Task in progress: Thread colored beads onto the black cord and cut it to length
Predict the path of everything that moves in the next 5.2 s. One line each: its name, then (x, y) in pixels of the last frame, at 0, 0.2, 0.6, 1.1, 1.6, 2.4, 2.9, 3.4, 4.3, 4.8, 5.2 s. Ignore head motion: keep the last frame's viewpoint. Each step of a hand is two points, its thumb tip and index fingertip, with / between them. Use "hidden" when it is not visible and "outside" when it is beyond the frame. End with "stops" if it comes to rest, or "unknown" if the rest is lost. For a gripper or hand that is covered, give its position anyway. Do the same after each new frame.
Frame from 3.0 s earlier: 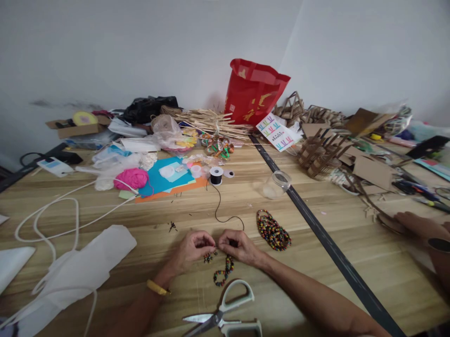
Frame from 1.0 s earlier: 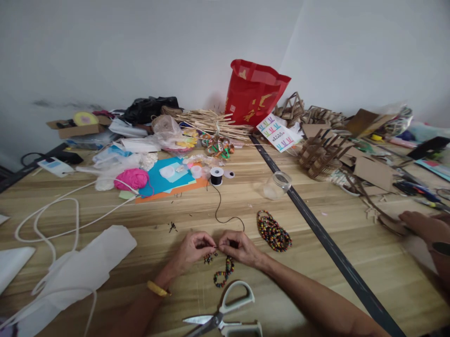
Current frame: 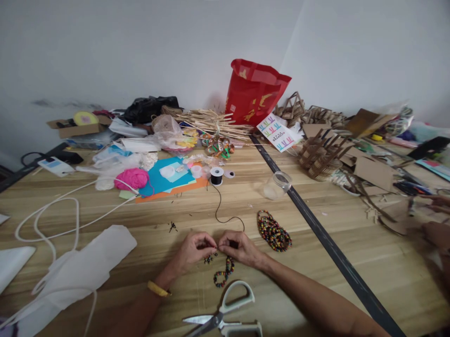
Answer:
left hand: (215, 251)/(215, 249) (216, 251)/(215, 249) (216, 250)/(216, 249) (216, 248)/(217, 249) (216, 248)/(218, 248) (215, 248)/(216, 249) (216, 249)/(217, 250) (216, 249)/(215, 251) (218, 247)/(216, 251) (215, 247)/(215, 252) (205, 254)/(208, 258)

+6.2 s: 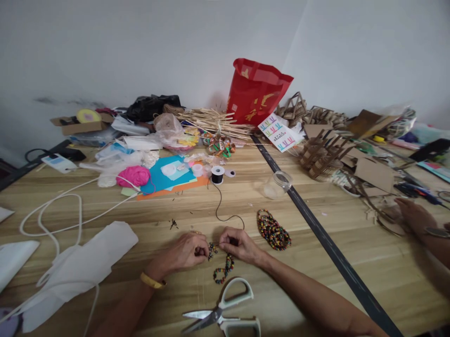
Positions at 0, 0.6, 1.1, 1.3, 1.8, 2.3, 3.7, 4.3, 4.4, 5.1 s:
left hand: (203, 257)/(207, 261) (213, 246)/(213, 245) stops

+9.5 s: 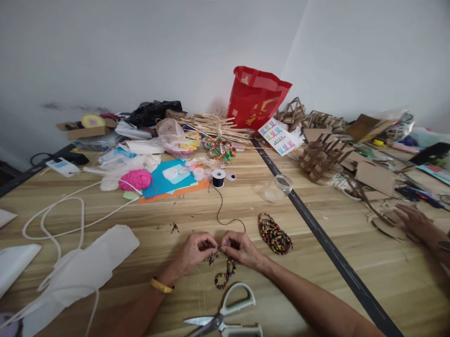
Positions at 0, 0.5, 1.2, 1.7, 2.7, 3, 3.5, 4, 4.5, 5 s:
black cord strung with colored beads: (226, 273) (226, 273) (226, 273) (226, 274) (226, 271) (226, 271) (227, 270) (231, 268) (232, 267) (228, 264)
left hand: (215, 249)/(216, 250) (215, 249)/(217, 250) (217, 250)/(218, 251) (217, 250)/(219, 251) (220, 249)/(217, 254) (224, 249)/(221, 254) (228, 253)/(228, 254) (226, 253)/(226, 259) (226, 254)/(226, 258) (228, 250)/(229, 256)
right hand: (219, 249)/(224, 251) (220, 249)/(224, 250) (219, 249)/(224, 251) (220, 250)/(223, 251) (225, 251)/(226, 249) (227, 251)/(224, 245) (229, 253)/(230, 253) (239, 261)/(238, 258) (242, 257)/(240, 256) (236, 254)/(233, 253)

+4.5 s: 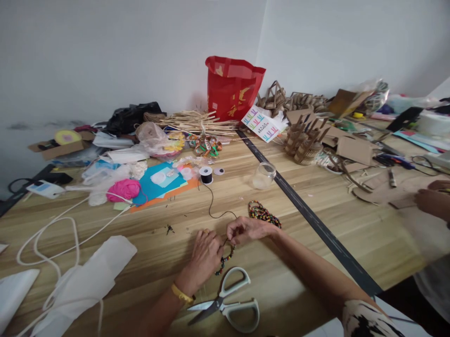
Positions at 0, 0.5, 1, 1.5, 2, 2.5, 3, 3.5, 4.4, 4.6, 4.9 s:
black cord strung with colored beads: (226, 256) (221, 254) (220, 253) (215, 249) (214, 246) (217, 247) (215, 258) (213, 260) (215, 263) (214, 261) (220, 250)
right hand: (232, 245)/(232, 244) (227, 244)/(224, 244) (225, 246)/(226, 244) (223, 231)/(228, 228) (220, 236)/(225, 234) (217, 239)/(221, 239) (218, 243)/(223, 239) (237, 236)/(226, 226) (222, 250)/(220, 250) (222, 246)/(219, 249) (222, 244)/(219, 247)

